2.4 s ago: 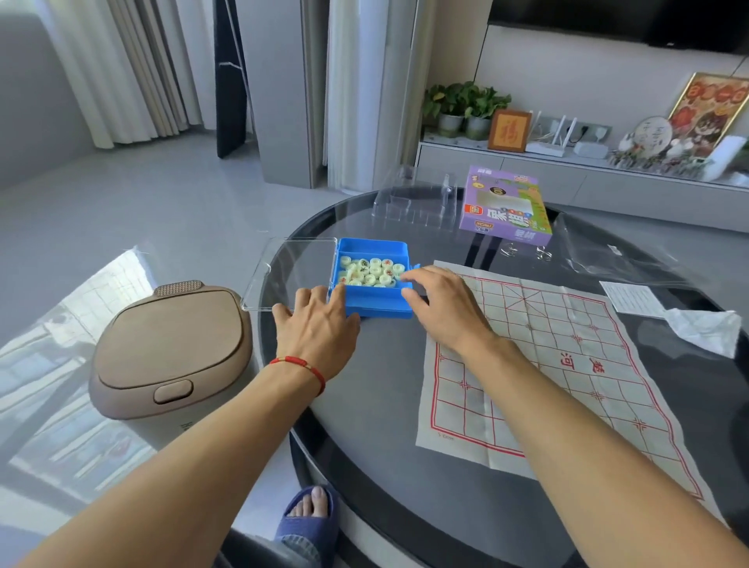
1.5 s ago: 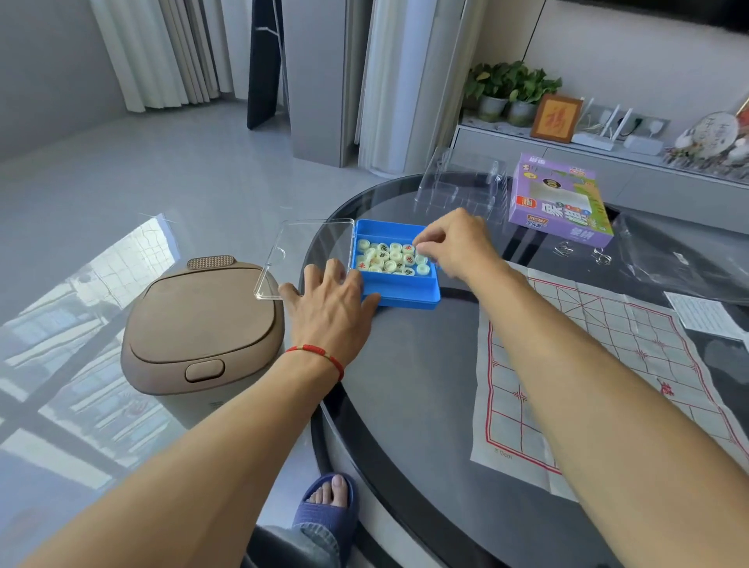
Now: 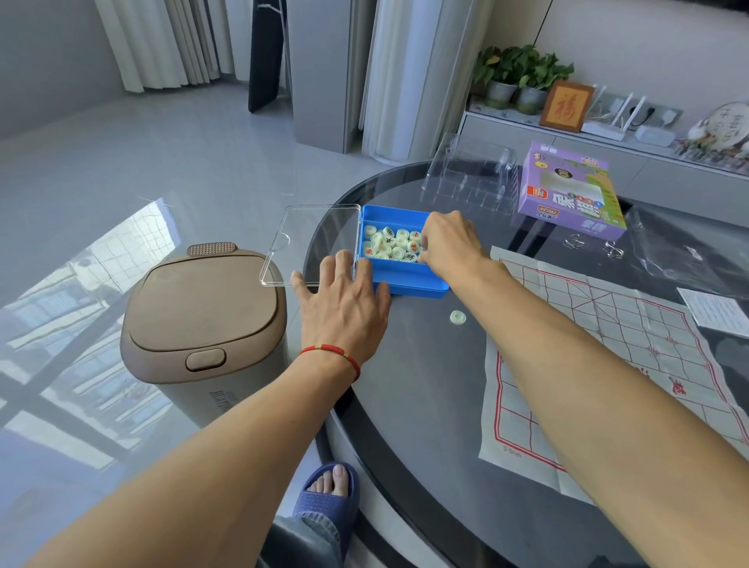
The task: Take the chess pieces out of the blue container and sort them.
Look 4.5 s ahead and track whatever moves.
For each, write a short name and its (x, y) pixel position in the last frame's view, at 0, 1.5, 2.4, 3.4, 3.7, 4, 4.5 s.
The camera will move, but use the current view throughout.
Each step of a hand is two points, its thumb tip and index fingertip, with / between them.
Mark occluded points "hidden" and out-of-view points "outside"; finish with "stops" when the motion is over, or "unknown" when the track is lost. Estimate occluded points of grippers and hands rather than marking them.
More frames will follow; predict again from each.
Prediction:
pair of round cream chess pieces: hidden (460, 255) (457, 310) stops
pair of round cream chess pieces: hidden hidden hidden (435, 227) (472, 269) (469, 288) (462, 290)
right hand: (427, 252)/(430, 244) (451, 256)/(459, 255) (424, 245)/(421, 237) (441, 227)/(437, 227) (468, 270)/(469, 265) (455, 273)/(450, 269) (429, 245)/(425, 231)

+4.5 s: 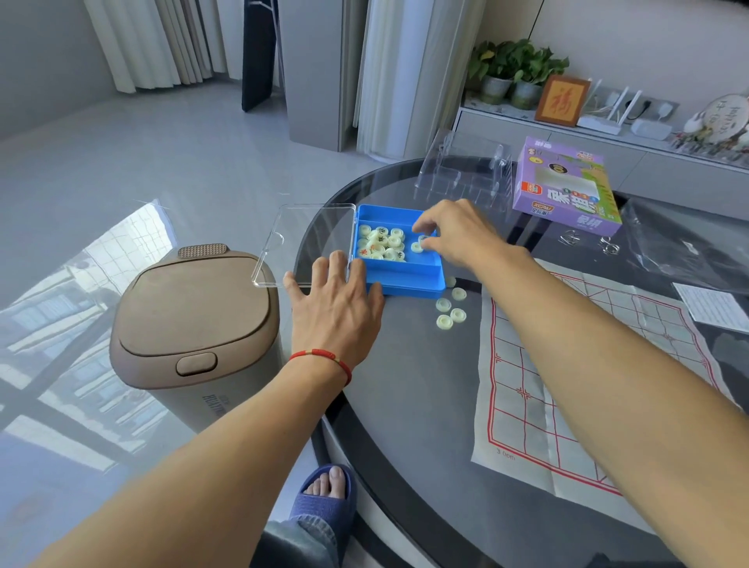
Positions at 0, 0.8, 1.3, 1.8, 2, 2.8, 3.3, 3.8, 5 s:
round cream chess piece: (418, 246) (441, 221) hidden hidden hidden hidden (456, 268) stops
round cream chess piece: hidden hidden hidden hidden hidden (404, 253) (437, 219) (466, 260) (466, 260)
right hand: (422, 243)/(418, 229) (438, 222)/(444, 221) (421, 238)/(422, 241) (397, 247)/(400, 248) (389, 250)/(399, 246) (410, 257)/(407, 247) (438, 223)/(444, 222) (444, 232)/(445, 231) (416, 224)/(424, 223)

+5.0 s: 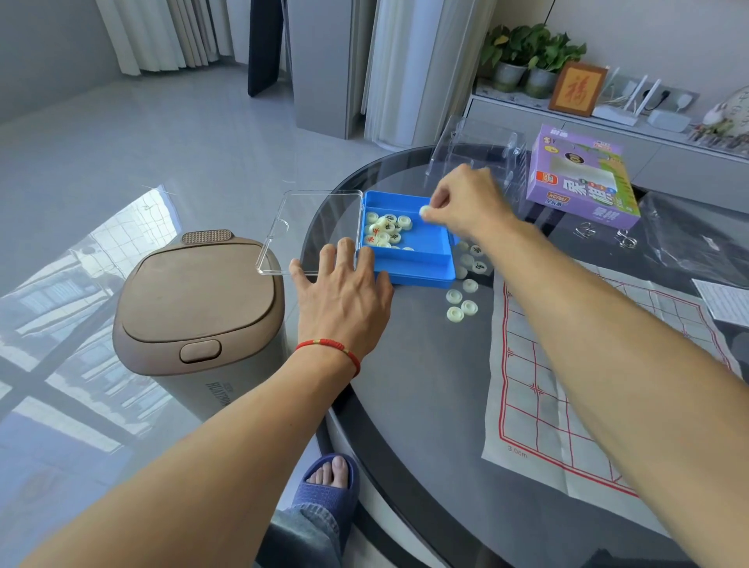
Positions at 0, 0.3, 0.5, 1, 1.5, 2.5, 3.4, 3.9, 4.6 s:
round cream chess piece: (425, 212) (468, 235) (465, 236) (472, 240) stops
round cream chess piece: hidden hidden hidden hidden (418, 235) (457, 203) hidden hidden hidden
right hand: (427, 212)/(435, 212) (467, 235)/(476, 236) (464, 238)/(472, 236) (465, 213)/(456, 208) (432, 229)/(423, 228) (456, 204)/(464, 206) (389, 218)/(384, 211) (393, 241)/(386, 224) (410, 247)/(409, 229)

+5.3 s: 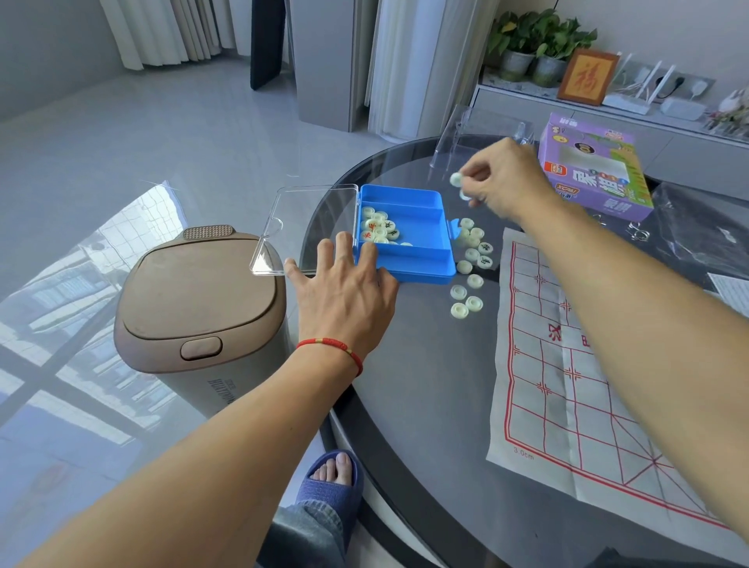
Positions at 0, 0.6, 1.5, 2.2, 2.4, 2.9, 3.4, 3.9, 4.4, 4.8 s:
pair of round cream chess pieces: (460, 185) (475, 221) hidden hidden hidden hidden hidden hidden hidden hidden
round cream chess piece: hidden hidden hidden (393, 219) (451, 190) (469, 219) stops
right hand: (458, 181)/(459, 188) (480, 216)/(475, 218) (419, 206)/(410, 197) (398, 222)/(398, 219) (455, 194)/(456, 191) (478, 220)/(473, 217) (484, 215)/(478, 209) (418, 213)/(415, 211) (398, 225)/(395, 222) (399, 231)/(391, 225)

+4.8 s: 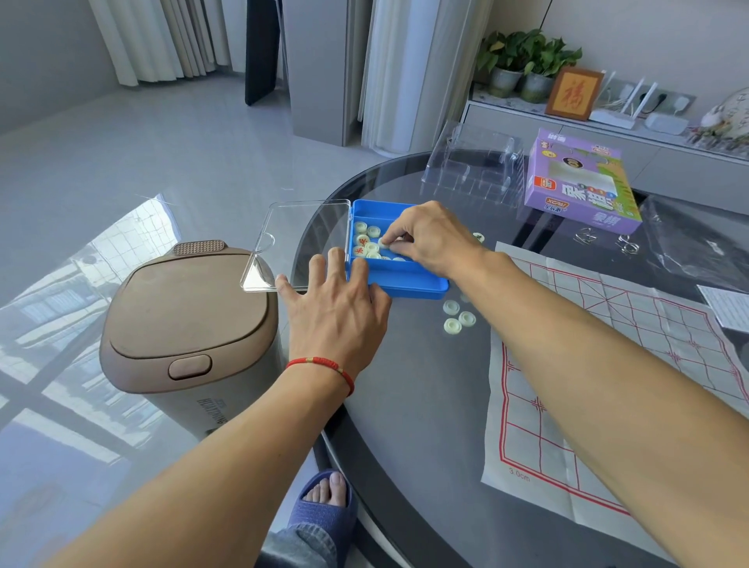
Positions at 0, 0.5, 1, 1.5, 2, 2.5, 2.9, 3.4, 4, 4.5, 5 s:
round cream chess piece: (384, 244) (390, 244) (388, 243) (476, 213) (483, 235) hidden hidden hidden hidden hidden hidden
round cream chess piece: hidden hidden hidden hidden hidden hidden hidden (371, 243) (386, 244) (451, 241) hidden
left hand: (369, 282)/(353, 280) (369, 282)/(354, 279) (369, 282)/(354, 281) (367, 282)/(352, 280) (368, 282)/(353, 280) (369, 281)/(353, 280) (368, 283)/(353, 282) (368, 281)/(353, 283) (367, 282)/(352, 283) (360, 287)/(348, 285) (352, 289)/(342, 285)
right hand: (391, 246)/(383, 240) (406, 242)/(398, 234) (390, 248)/(386, 232) (474, 213)/(481, 214) (494, 220)/(474, 229) (384, 233)/(382, 230) (365, 239)/(373, 239) (373, 236)/(377, 239) (386, 244)/(385, 237) (452, 246)/(456, 243) (433, 265)/(435, 253)

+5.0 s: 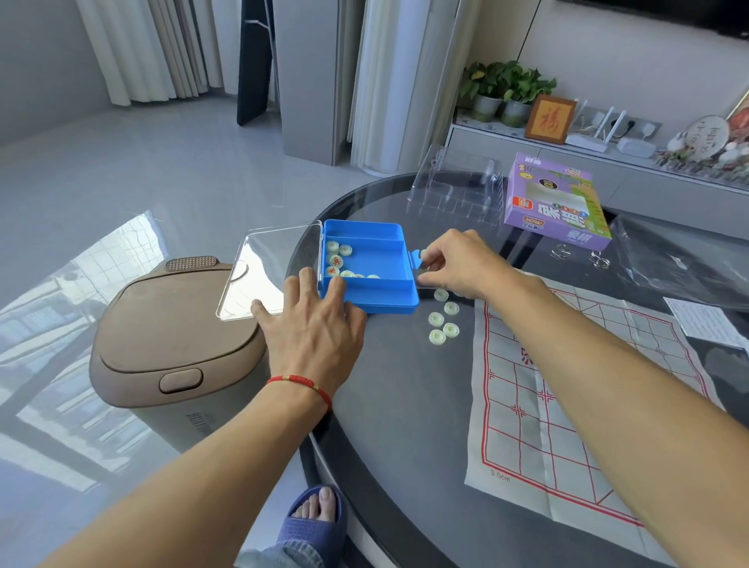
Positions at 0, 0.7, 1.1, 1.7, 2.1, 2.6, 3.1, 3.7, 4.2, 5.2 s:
round cream chess piece: hidden (362, 274) (361, 272) (413, 230) hidden hidden hidden hidden hidden hidden
round cream chess piece: hidden hidden hidden (347, 270) (347, 270) (348, 265) (355, 265) (397, 235) hidden hidden
round cream chess piece: hidden hidden hidden (332, 266) (332, 266) (332, 266) (332, 266) (332, 266) (332, 266) (353, 273)
right hand: (418, 279)/(421, 268) (368, 271)/(365, 269) (364, 273)/(362, 268) (413, 230)/(418, 232) (411, 241)/(415, 238) (350, 266)/(348, 265) (366, 270)/(381, 271) (400, 240)/(402, 236) (423, 297)/(423, 297) (353, 264)/(350, 265)

